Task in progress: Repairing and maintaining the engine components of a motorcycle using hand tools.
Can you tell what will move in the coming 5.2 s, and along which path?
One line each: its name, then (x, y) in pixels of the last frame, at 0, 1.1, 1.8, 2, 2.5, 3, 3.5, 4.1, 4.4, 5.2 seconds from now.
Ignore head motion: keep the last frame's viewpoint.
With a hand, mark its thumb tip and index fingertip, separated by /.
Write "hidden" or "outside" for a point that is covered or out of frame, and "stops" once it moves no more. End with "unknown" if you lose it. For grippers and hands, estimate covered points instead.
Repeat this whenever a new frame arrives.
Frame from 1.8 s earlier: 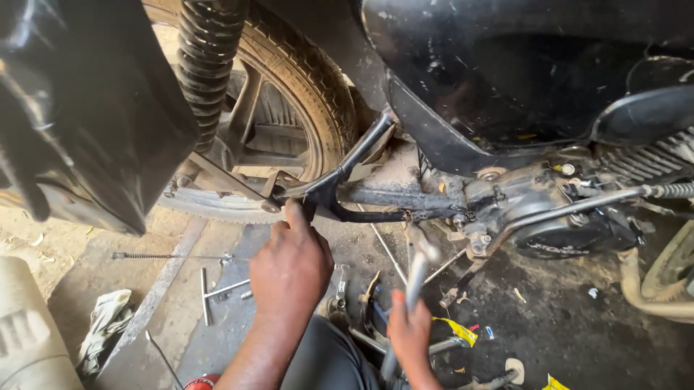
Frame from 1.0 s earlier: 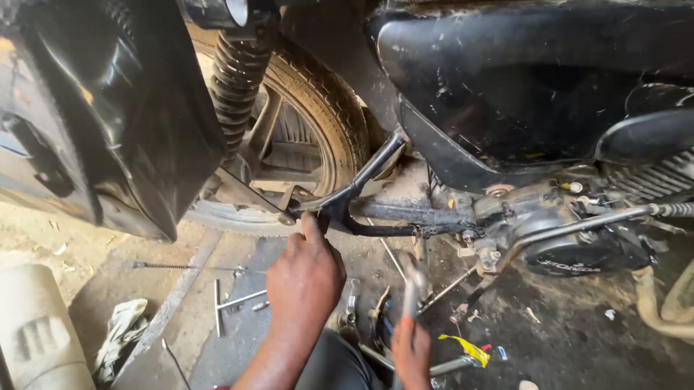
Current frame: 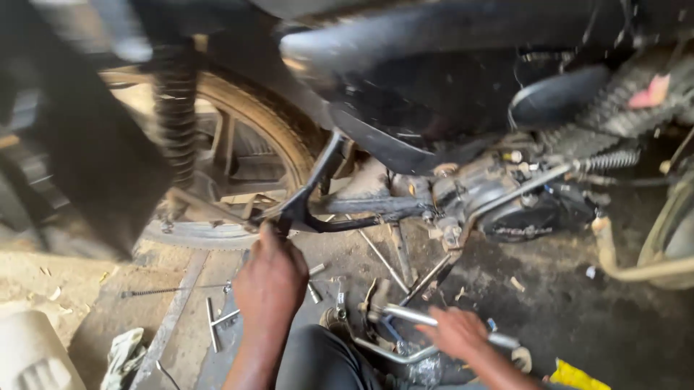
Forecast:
ball-peen hammer with metal handle: (434, 322) (482, 320) stops
chrome brake pedal lever: (396, 358) (385, 382) (394, 364) (389, 370) (396, 372) (396, 373) (395, 378) (397, 382) (397, 385) (407, 340)
old rusty brake pedal lever: (367, 314) (367, 314) (367, 314) (367, 314) (367, 314) (367, 314) (367, 314) (367, 314) (367, 314) (382, 341)
thin brake rod with spring: (195, 288) (195, 288) (271, 271) (259, 265) (259, 268) (267, 269) (294, 254) (298, 255) (303, 255) (292, 255)
left hand: (288, 245)/(268, 227) (356, 272)/(354, 274) (348, 267)/(339, 271) (347, 272)/(335, 275) (342, 278)/(334, 277) (341, 289)/(337, 286) (357, 260)/(357, 272) (361, 267)/(358, 273) (364, 258)/(362, 274) (368, 311)/(362, 307)
right hand: (420, 329)/(435, 322) (425, 385)/(420, 371) (440, 370)/(430, 369) (441, 370)/(432, 367) (428, 375)/(429, 366) (428, 376)/(429, 371) (424, 381)/(426, 373) (423, 385)/(426, 374) (422, 385)/(422, 375) (437, 351)/(430, 339)

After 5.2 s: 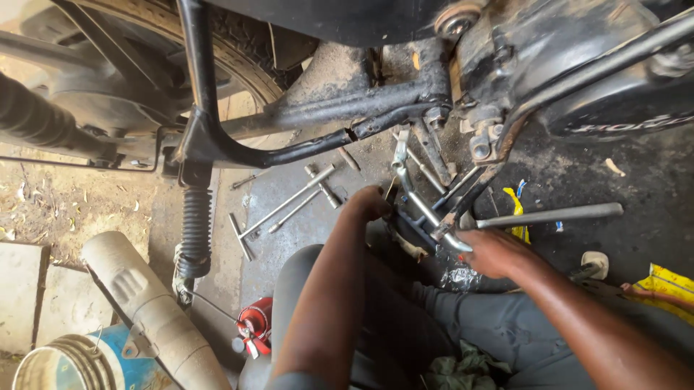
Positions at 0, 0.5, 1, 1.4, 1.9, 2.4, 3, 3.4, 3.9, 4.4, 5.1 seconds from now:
chrome brake pedal lever: (442, 229) (434, 230) (435, 230) (436, 233) stops
old rusty brake pedal lever: (403, 241) (393, 252) (393, 254) (393, 255) (393, 254) (391, 255) (389, 256) (388, 255) (386, 253) (386, 251) (391, 247)
thin brake rod with spring: (267, 171) (263, 173) (252, 175) (251, 177) (241, 175) (311, 158) (293, 163) (295, 163) (294, 164) (296, 164) (281, 165)
left hand: (386, 209)/(382, 203) (382, 214)/(388, 210) (377, 216)/(386, 213) (377, 212)/(385, 214) (374, 208)/(382, 210) (369, 209)/(377, 211) (368, 207)/(377, 209) (367, 204)/(375, 209) (360, 198)/(370, 204) (358, 193)/(359, 197) (375, 215)/(371, 210)
right hand: (461, 256)/(456, 239) (458, 255)/(446, 236) (456, 256)/(449, 232) (454, 258)/(450, 232) (458, 261)/(449, 237) (453, 258)/(445, 235) (450, 263)/(443, 238) (451, 262)/(441, 241) (450, 263)/(443, 240) (449, 264)/(444, 239) (447, 252)/(444, 224)

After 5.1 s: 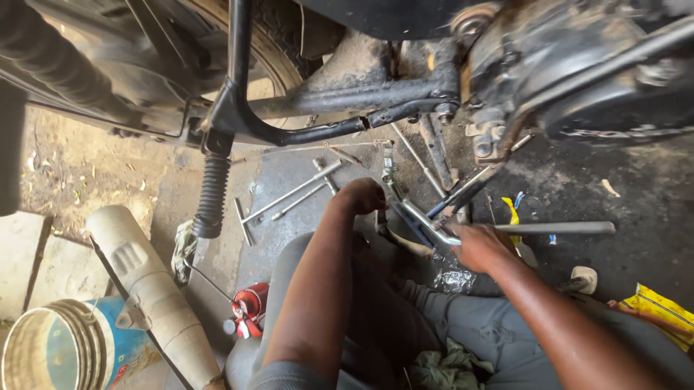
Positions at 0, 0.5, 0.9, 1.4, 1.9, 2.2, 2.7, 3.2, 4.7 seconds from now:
chrome brake pedal lever: (440, 234) (414, 201) stops
old rusty brake pedal lever: (399, 241) (418, 181) (419, 162) (422, 151) (427, 148) (437, 143) (436, 140) (435, 141) (425, 153)
thin brake rod with spring: (309, 148) (218, 132) stops
left hand: (386, 210)/(383, 205) (396, 146)/(392, 150) (387, 128)/(390, 124) (388, 119)/(389, 116) (382, 111)/(385, 108) (382, 114)/(386, 111) (382, 115)/(385, 112) (388, 121)/(387, 119) (387, 117)/(387, 108)
right hand: (452, 249)/(451, 223) (419, 209)/(416, 202) (418, 174)/(418, 154) (420, 164)/(422, 148) (429, 164)/(431, 142) (445, 155)/(444, 137) (445, 148)/(445, 133) (444, 148)/(442, 135) (417, 162)/(417, 154)

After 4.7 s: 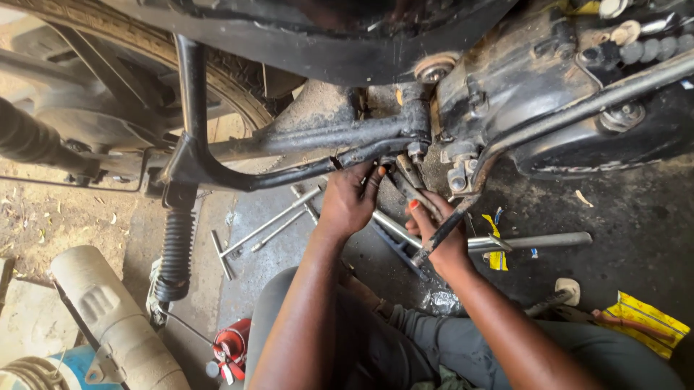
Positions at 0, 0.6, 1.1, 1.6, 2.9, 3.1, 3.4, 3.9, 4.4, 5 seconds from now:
old rusty brake pedal lever: (421, 199) (422, 190) (421, 190) (431, 181) (436, 169) (441, 167) (451, 172) (429, 158) stops
left hand: (381, 170)/(380, 159) (379, 169)/(378, 159) (376, 166)/(373, 155) (380, 166)/(377, 160) (380, 167)/(375, 165) (382, 164)/(373, 159) (383, 156)/(383, 152) (379, 153)/(375, 141) stops
right hand: (413, 206)/(412, 195) (413, 195)/(418, 181) (411, 195)/(417, 178) (427, 190)/(432, 171) (440, 184)/(450, 165) (445, 184)/(461, 167) (445, 183)/(473, 183) (439, 180)/(453, 182) (438, 172)/(454, 164) (437, 170)/(472, 153)

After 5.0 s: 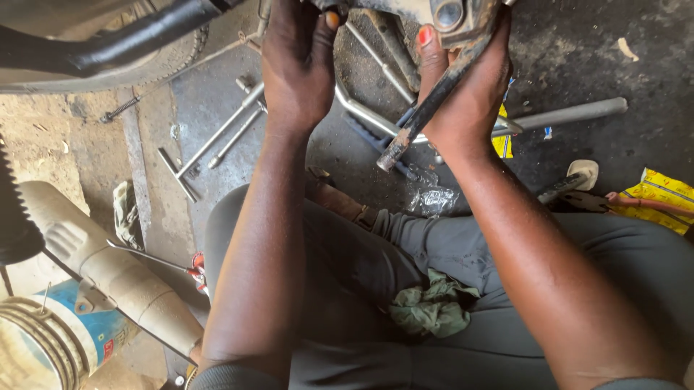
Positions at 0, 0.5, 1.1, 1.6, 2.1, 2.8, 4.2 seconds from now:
ball-peen hammer with metal handle: (531, 121) (531, 121) (517, 121) (536, 171) (442, 92) (435, 97) (438, 163)
old rusty brake pedal lever: (412, 9) (414, 14) (409, 26) (404, 27) (412, 20) (413, 16) (408, 22)
left hand: (334, 14)/outside (327, 11)/outside (319, 11)/outside (302, 12)/(294, 5) (311, 12)/(302, 2) (313, 9)/(303, 5) outside
right hand: (425, 35)/outside (427, 31)/(481, 1) (511, 131)/(514, 101) (515, 187)/(510, 174) (412, 121)/(452, 93) (396, 127)/(437, 108) (422, 48)/(424, 43)

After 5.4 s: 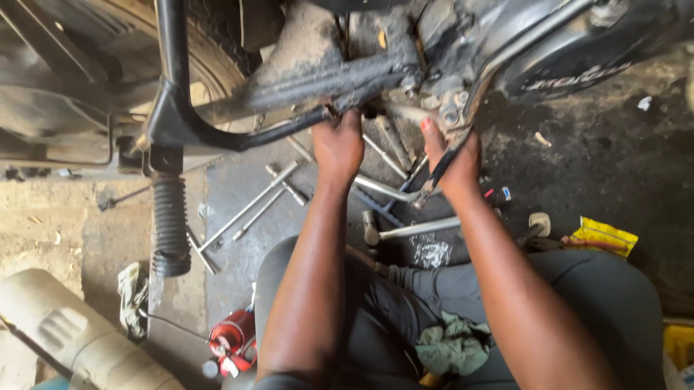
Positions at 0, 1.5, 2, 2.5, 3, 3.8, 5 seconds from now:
chrome brake pedal lever: (401, 196) (401, 196) (401, 196) (401, 196) (401, 196) (401, 196) (414, 207)
old rusty brake pedal lever: (418, 114) (351, 209) (349, 228) stops
green cloth rag: (452, 344) (452, 344) (466, 305) (501, 375) (459, 305) (431, 328) hidden
left hand: (353, 108)/(346, 89) (328, 167)/(318, 162) (493, 350)/(477, 303) outside (436, 385)/(484, 349) (421, 319)/(429, 291) (346, 148)/(331, 148)
right hand: (424, 120)/(427, 120) (434, 324)/(442, 295) (476, 309)/(473, 303) outside (461, 336)/(451, 309) (443, 374)/(439, 327) (463, 185)/(476, 186)

